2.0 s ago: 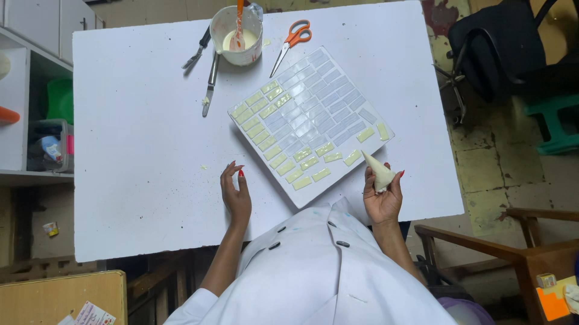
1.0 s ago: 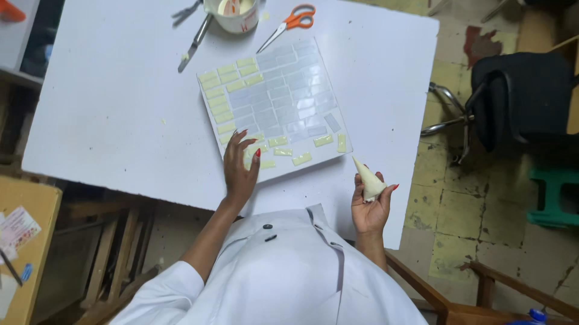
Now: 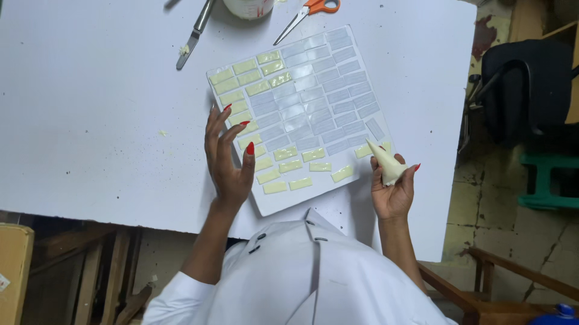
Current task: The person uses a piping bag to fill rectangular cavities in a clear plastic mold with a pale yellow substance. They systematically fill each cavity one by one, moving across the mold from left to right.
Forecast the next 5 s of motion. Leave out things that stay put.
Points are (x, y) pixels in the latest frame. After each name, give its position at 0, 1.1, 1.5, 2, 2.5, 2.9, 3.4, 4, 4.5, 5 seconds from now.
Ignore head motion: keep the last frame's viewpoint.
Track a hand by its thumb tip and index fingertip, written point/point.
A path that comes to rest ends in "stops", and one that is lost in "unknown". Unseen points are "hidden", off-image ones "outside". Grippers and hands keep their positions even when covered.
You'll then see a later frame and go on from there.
piping bag with pale yellow filling: (388, 165) (389, 180) (381, 178) (372, 170) (359, 167) (355, 165) (356, 170) (368, 167) (359, 169) (363, 165)
left hand: (250, 147)/(247, 126) (330, 183)/(333, 165) (331, 174)/(334, 155) (331, 176)/(330, 155) (326, 169)/(327, 155) stops
right hand: (416, 167)/(396, 156) (410, 181)/(398, 171) (400, 177)/(389, 169) (388, 167)/(381, 161) (371, 163)/(365, 160) (365, 160)/(362, 159) (365, 166)/(363, 166) (376, 163)/(374, 165) (369, 163)/(368, 165) (370, 161)/(368, 163)

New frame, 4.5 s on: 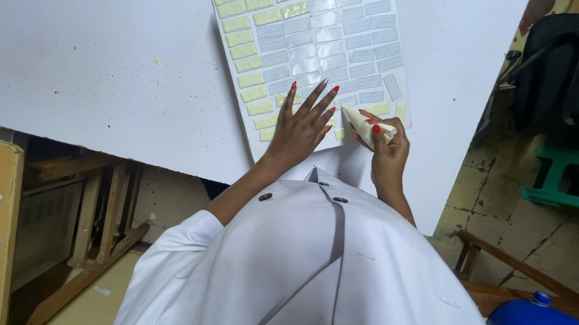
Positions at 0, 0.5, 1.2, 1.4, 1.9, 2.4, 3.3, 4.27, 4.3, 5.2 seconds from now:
right hand: (379, 122)/(377, 124) (381, 120)/(379, 122) (369, 121)/(366, 122) (368, 119)/(365, 120) (369, 125)/(366, 126) (370, 126)/(367, 126) (377, 125)/(374, 126) (386, 122)/(384, 123) (386, 121)/(384, 122) (374, 121)/(371, 121)

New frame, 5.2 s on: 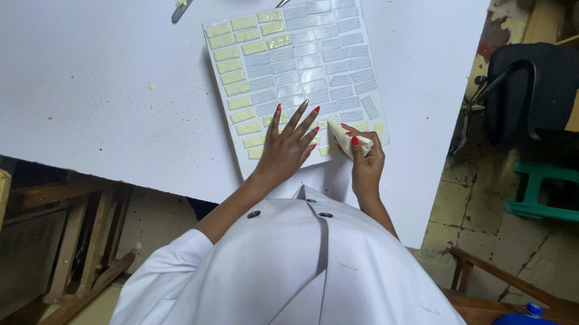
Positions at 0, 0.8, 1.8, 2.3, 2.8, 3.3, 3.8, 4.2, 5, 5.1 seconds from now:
right hand: (354, 137)/(352, 137) (346, 138)/(344, 138) (356, 136)/(354, 136) (356, 136)/(353, 136) (357, 135)/(354, 135) (364, 134)/(361, 135) (365, 133)/(363, 134) (367, 138)/(364, 138) stops

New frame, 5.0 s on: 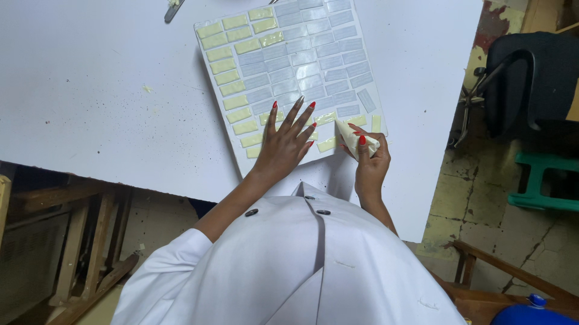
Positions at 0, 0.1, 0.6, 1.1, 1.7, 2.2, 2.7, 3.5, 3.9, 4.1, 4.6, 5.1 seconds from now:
piping bag with pale yellow filling: (356, 140) (355, 141) (354, 138) (347, 139) (345, 140) (340, 142) (340, 143) (342, 136) (357, 136) (354, 138) (350, 136) (377, 142)
left hand: (312, 141)/(315, 128) (312, 141)/(316, 128) (312, 142)/(315, 129) (312, 142)/(315, 128) (312, 143)/(315, 129) (312, 143)/(315, 129) (311, 143)/(314, 129) (312, 142)/(314, 130) (312, 143)/(315, 130) (312, 143)/(315, 130) (312, 145)/(314, 131) (301, 139)/(303, 118)
right hand: (363, 136)/(361, 137) (362, 136)/(360, 137) (361, 135)/(358, 135) (354, 135)/(352, 136) (353, 137)/(349, 137) (348, 140)/(345, 140) (347, 140)/(343, 140) (350, 133)/(346, 132) (366, 133)/(361, 133) (363, 136)/(359, 135) (358, 134)/(354, 133) (399, 141)/(386, 136)

